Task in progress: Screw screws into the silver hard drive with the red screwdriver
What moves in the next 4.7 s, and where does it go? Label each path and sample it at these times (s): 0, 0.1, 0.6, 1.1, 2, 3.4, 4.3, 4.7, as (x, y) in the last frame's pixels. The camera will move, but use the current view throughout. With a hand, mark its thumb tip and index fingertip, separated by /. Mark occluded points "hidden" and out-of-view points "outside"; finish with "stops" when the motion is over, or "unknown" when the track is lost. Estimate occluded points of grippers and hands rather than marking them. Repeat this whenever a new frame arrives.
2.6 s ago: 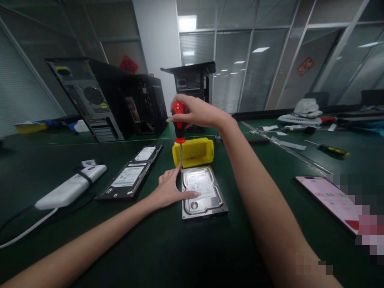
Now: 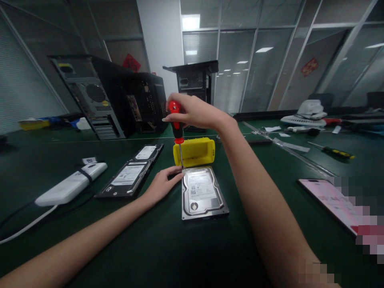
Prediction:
right hand: (154, 122)/(155, 115) (154, 122)/(155, 115) (154, 121)/(155, 114) (150, 121)/(156, 114) (151, 119)/(155, 114) (157, 114)/(154, 112) (140, 121)/(145, 113) (139, 121)/(148, 111)

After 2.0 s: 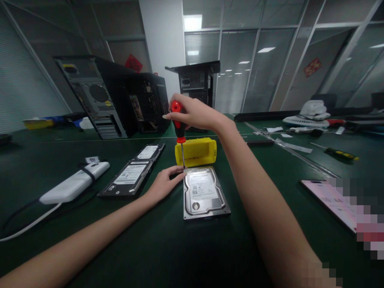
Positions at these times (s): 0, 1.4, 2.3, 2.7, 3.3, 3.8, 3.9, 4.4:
right hand: (154, 119)/(158, 114) (159, 114)/(156, 111) (142, 121)/(148, 113) (142, 120)/(150, 111) (154, 110)/(157, 111) (151, 113)/(155, 111) (152, 113)/(156, 111) (156, 107)/(159, 106)

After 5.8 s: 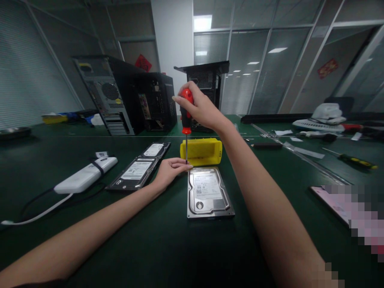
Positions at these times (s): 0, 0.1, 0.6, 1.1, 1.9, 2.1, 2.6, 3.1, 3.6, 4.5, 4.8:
red and black screwdriver: (187, 123) (188, 121) (186, 123) (185, 126) (183, 128) (182, 128) (182, 130) (183, 129) (185, 126) stops
left hand: (179, 168)/(176, 167) (179, 168)/(175, 166) (177, 167)/(174, 166) (179, 170)/(175, 169) (180, 170)/(176, 171) (180, 170)/(176, 171) (180, 170)/(177, 172) (178, 171)/(177, 170) (165, 173)/(166, 173) (164, 175)/(166, 177) (165, 176)/(165, 177)
right hand: (162, 99)/(167, 99) (163, 97)/(168, 96) (160, 102)/(164, 100) (159, 106)/(163, 104) (156, 112)/(161, 107) (155, 112)/(160, 108) (154, 114)/(158, 109) (154, 113)/(159, 109) (157, 110)/(161, 105) stops

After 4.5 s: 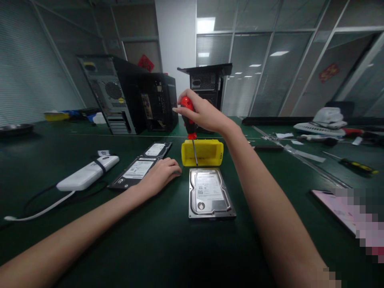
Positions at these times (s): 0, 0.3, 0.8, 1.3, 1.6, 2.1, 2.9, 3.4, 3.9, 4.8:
left hand: (166, 175)/(168, 177) (167, 176)/(167, 177) (171, 173)/(173, 174) (177, 169)/(178, 170) (176, 170)/(179, 170) (177, 170)/(179, 170) (173, 172)/(177, 172) (173, 174)/(176, 176) (172, 174)/(174, 175) (173, 170)/(175, 171)

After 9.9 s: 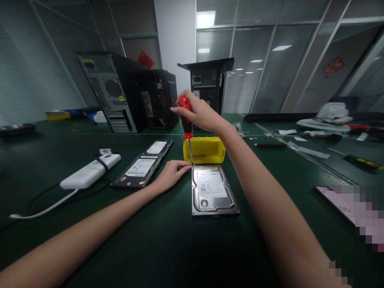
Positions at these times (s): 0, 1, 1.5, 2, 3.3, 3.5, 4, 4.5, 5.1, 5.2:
left hand: (178, 168)/(182, 167) (181, 167)/(182, 170) (181, 167)/(182, 170) (180, 165)/(182, 170) (183, 167)/(184, 170) (180, 159)/(184, 166) (176, 154)/(182, 167) (177, 155)/(181, 168) (177, 156)/(181, 168) (178, 159)/(182, 168)

